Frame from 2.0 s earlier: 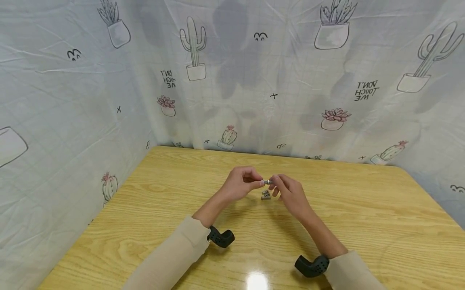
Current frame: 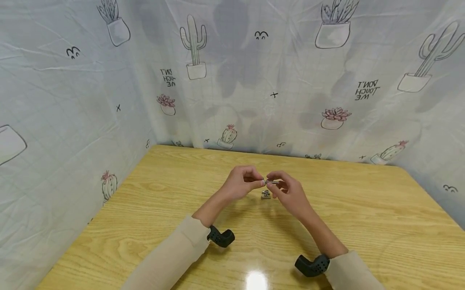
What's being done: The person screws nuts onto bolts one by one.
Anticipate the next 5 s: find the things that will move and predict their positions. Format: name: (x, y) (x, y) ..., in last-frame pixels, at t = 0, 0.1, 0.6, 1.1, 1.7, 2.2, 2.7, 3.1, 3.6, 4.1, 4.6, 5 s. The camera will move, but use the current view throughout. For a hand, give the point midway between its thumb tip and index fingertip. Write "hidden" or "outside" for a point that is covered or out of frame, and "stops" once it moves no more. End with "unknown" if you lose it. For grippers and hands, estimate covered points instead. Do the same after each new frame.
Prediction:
large silver hex nut: (267, 182) (266, 182) (266, 182) (266, 183) (267, 182) (266, 182) (266, 182) (265, 181) (266, 182) (265, 182) (264, 180) (259, 177)

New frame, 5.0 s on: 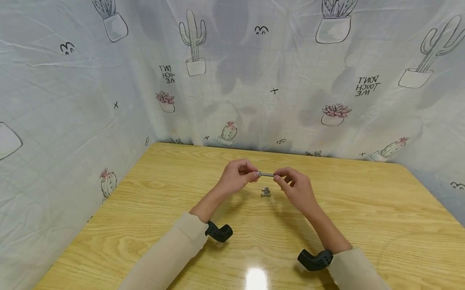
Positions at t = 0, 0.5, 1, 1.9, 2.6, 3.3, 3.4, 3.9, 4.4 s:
thin silver bolt: (265, 189) (265, 189) (265, 189) (265, 189) (265, 189) (265, 188) (259, 185) (258, 183) (264, 180)
small silver hex nut: hidden hidden hidden hidden hidden (269, 188) (269, 188) (268, 188) (270, 178)
left hand: (257, 175) (259, 176) (260, 176) (258, 178) (262, 188) (258, 188) (256, 186) (254, 184) (259, 181)
right hand: (273, 177) (271, 178) (271, 178) (269, 180) (273, 180) (270, 186) (268, 187) (264, 190) (267, 178)

